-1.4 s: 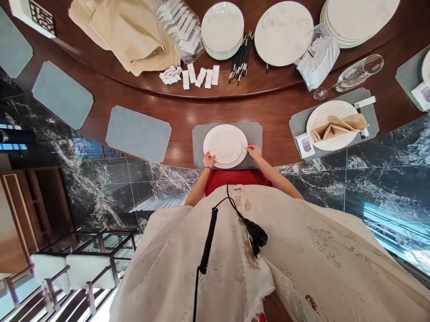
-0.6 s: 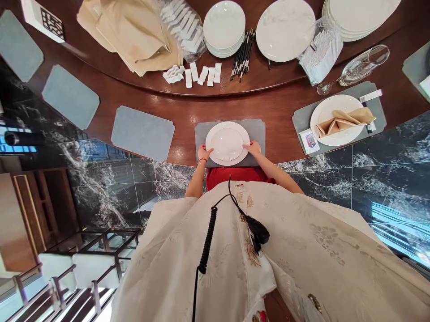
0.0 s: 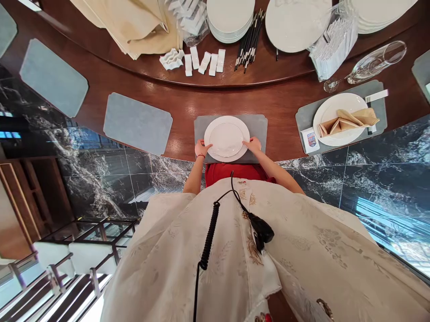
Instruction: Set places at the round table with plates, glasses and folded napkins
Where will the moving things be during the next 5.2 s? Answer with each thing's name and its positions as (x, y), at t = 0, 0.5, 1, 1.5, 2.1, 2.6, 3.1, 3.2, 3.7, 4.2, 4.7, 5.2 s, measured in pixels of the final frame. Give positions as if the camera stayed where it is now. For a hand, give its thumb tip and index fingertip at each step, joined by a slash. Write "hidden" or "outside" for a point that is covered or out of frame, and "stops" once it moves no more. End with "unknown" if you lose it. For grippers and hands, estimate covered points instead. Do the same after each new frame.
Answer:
white chopstick rest: (221, 61) (221, 61) (220, 61) (232, 92) (258, 127) stops
pair of black chopsticks: hidden hidden hidden hidden hidden hidden hidden hidden hidden hidden (256, 47) (257, 118)
left hand: (211, 146)/(205, 142) (210, 147)/(204, 144) (211, 149)/(204, 145) (210, 148)/(204, 145) (209, 145)/(204, 141) (211, 146)/(205, 143) (207, 144)/(206, 144) (206, 144)/(205, 143) (201, 142)/(204, 145) (198, 139)/(202, 148) (198, 138)/(203, 147) (210, 125)/(211, 128)
right hand: (243, 143)/(248, 141) (241, 142)/(247, 141) (210, 75)/(216, 72) (235, 93)/(235, 96) (264, 131)/(264, 129) (264, 132)/(263, 130) (264, 132)/(264, 130) (264, 132)/(264, 130) (276, 113)/(273, 116) (264, 46)/(265, 49) (248, 62)/(252, 65) (253, 134)/(252, 138)

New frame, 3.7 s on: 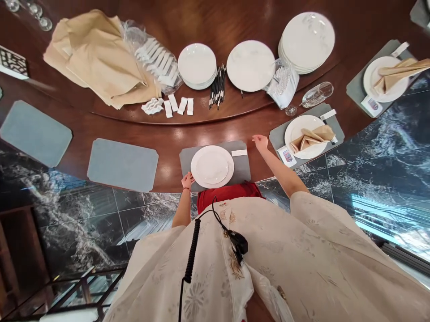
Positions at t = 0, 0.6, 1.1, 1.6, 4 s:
pair of black chopsticks: hidden hidden (225, 88) (237, 143) (234, 166)
left hand: (190, 171)/(193, 174) (187, 169)/(192, 177) (187, 168)/(192, 176) (196, 155)/(198, 157) (204, 159)/(205, 162)
right hand: (254, 136)/(252, 139) (231, 87)/(233, 88) (221, 98)/(225, 100) (237, 157)/(237, 160) (268, 58)/(272, 68)

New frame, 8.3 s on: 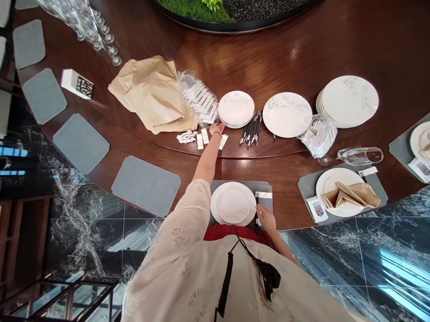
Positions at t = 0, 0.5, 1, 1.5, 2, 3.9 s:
printed wet wipe packet: hidden (212, 129) (209, 174) (208, 214) (209, 210) (205, 215)
left hand: (217, 123)/(218, 121) (216, 117)/(217, 121) (198, 173)/(195, 178) (202, 199)/(203, 196) (210, 212)/(207, 203) (176, 121)/(178, 122)
right hand: (257, 209)/(254, 209) (266, 222)/(262, 221) (264, 217)/(261, 216) (263, 225)/(259, 222) (266, 224)/(262, 221) (274, 152)/(270, 151)

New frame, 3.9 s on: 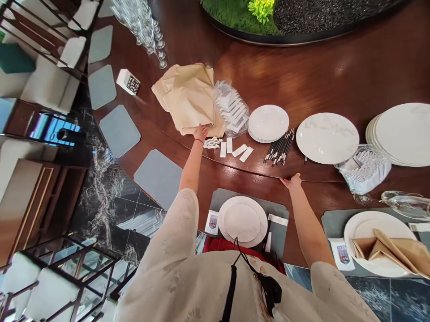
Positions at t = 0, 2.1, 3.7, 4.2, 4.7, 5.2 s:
beige cloth napkin: (193, 103) (171, 98) outside outside (5, 305) (81, 247)
left hand: (203, 125)/(205, 125) (178, 118)/(174, 116) outside outside outside (20, 224)/(41, 213)
right hand: (299, 173)/(294, 172) (203, 59)/(196, 54) outside outside (22, 307)/(47, 310) (114, 242)/(108, 245)

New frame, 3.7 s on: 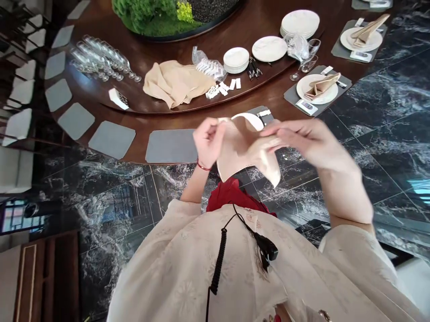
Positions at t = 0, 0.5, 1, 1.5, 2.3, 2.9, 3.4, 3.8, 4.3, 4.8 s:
beige cloth napkin: (243, 150) (167, 163) (113, 158) (143, 134) (163, 101) (190, 124) (196, 134) stops
left hand: (223, 120)/(217, 131) (138, 143)/(162, 140) (77, 141)/(102, 143) (100, 108)/(105, 116) (144, 113)/(146, 120) (168, 97)/(168, 99) (182, 158)/(181, 157) (188, 157)/(184, 158) (184, 158)/(181, 163) (182, 164)/(182, 163)
right hand: (257, 141)/(249, 140) (153, 141)/(170, 148) (128, 146)/(145, 149) (166, 105)/(165, 97) (183, 106)/(195, 113) (200, 93)/(204, 93) (206, 166)/(211, 159) (207, 164)/(211, 157) (210, 166)/(212, 159) (208, 170)/(205, 165)

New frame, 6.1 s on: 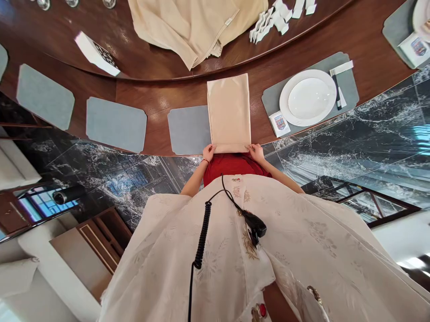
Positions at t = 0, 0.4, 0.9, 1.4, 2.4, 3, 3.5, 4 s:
beige cloth napkin: (229, 114) (230, 118) (231, 118) (232, 119) (232, 135) stops
right hand: (249, 147)/(248, 149) (249, 145)/(249, 148) (247, 145)/(252, 148) (252, 139)/(254, 139) (245, 146)/(249, 148) (247, 149)/(249, 147) (250, 142)/(251, 141) (252, 141)/(254, 143)

